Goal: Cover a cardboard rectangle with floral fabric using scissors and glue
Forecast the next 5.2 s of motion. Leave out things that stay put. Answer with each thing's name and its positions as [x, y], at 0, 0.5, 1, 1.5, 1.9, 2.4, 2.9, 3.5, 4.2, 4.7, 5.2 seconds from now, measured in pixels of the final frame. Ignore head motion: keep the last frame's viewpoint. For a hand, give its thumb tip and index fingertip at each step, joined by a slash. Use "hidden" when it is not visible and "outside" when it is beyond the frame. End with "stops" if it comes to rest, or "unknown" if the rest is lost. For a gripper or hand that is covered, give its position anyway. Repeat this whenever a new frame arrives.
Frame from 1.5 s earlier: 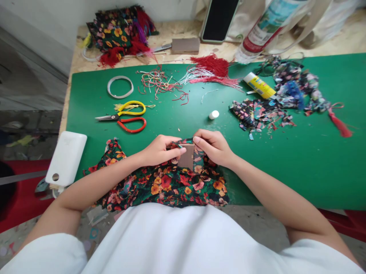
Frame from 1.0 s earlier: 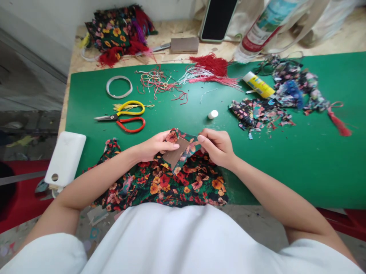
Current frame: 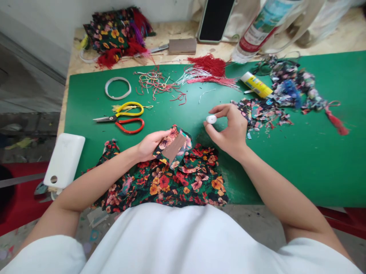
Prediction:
cardboard rectangle wrapped in floral fabric: [174, 148] [173, 151] [177, 154] [178, 153] [178, 153] [177, 150] [177, 150] [177, 150] [179, 154] [178, 153] [176, 151]
small white glue bottle: [211, 119] [189, 141] [189, 148] [188, 146] [187, 146] [187, 141] [188, 141] [190, 145] [190, 144] [189, 142] [187, 141]
left hand: [173, 132]/[180, 139] [175, 136]/[181, 143] [183, 149]/[188, 145] [183, 154]/[185, 144] [183, 153]/[186, 142] [180, 150]/[188, 141] [182, 150]/[188, 142] [183, 145]/[188, 143] [185, 153]/[187, 144] [184, 151]/[187, 145] [183, 146]/[186, 142]
right hand: [205, 121]/[213, 119] [187, 147]/[186, 139] [185, 153]/[188, 148] [184, 151]/[191, 151] [184, 151]/[191, 151] [183, 146]/[193, 147] [184, 145]/[192, 145] [187, 145]/[196, 148] [186, 149]/[191, 145] [183, 147]/[193, 145] [184, 143]/[194, 145]

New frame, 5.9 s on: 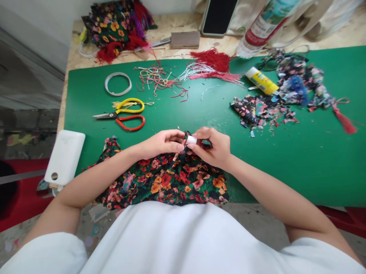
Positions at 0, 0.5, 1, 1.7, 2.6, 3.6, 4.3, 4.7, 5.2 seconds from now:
small white glue bottle: [191, 140] [189, 141] [188, 137] [194, 134] [195, 131] [193, 135] [191, 137] [190, 136] [194, 139]
left hand: [186, 149]/[190, 141] [186, 148]/[184, 141] [186, 145]/[185, 140] [186, 146]/[188, 140] [186, 145]/[188, 141] [187, 144]/[187, 141] stops
right hand: [188, 145]/[193, 140] [184, 146]/[191, 143] [186, 140]/[194, 141] [191, 137]/[197, 136] [191, 135]/[195, 129] [190, 139]/[194, 134] [187, 140]/[191, 136] [187, 139]/[190, 136] [190, 143]/[194, 138]

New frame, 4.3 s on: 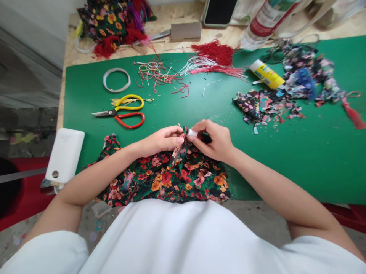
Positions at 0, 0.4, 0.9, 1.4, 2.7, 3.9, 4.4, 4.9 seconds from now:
right hand: [188, 137]/[192, 133] [188, 136]/[191, 133] [191, 141]/[195, 135] [185, 148]/[190, 140] [187, 139]/[193, 138] [188, 137]/[192, 135] stops

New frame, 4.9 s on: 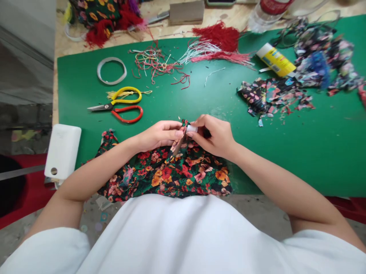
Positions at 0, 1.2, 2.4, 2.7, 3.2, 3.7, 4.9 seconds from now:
small white glue bottle: [192, 129] [225, 99] [220, 106] stops
left hand: [187, 134]/[188, 134] [185, 130]/[191, 133] [186, 138]/[188, 134] [185, 142]/[186, 136] [180, 139]/[182, 134] [181, 145]/[183, 141] [182, 145]/[184, 140]
right hand: [188, 132]/[192, 129] [215, 102]/[220, 95] [199, 132]/[192, 125] [196, 134]/[190, 129] [194, 135]/[191, 127] [185, 127]/[191, 128] [183, 132]/[186, 127]

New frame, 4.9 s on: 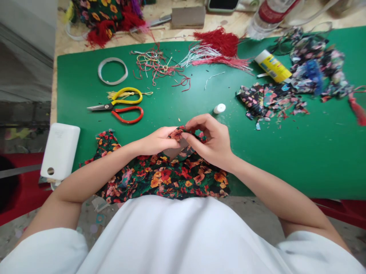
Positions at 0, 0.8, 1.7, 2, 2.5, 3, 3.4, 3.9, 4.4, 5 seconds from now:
left hand: [182, 146]/[184, 142] [180, 141]/[181, 140] [184, 126]/[188, 136] [178, 130]/[190, 134] [183, 125]/[181, 137] [182, 124]/[182, 135] [182, 123]/[181, 134] [182, 124]/[180, 136] [180, 126]/[180, 136] [180, 126]/[180, 136]
right hand: [183, 133]/[186, 129] [183, 139]/[175, 138] [186, 137]/[180, 136] [187, 132]/[184, 134] [188, 132]/[183, 136] [186, 134]/[181, 136] [187, 133]/[180, 133] [188, 134]/[178, 134] stops

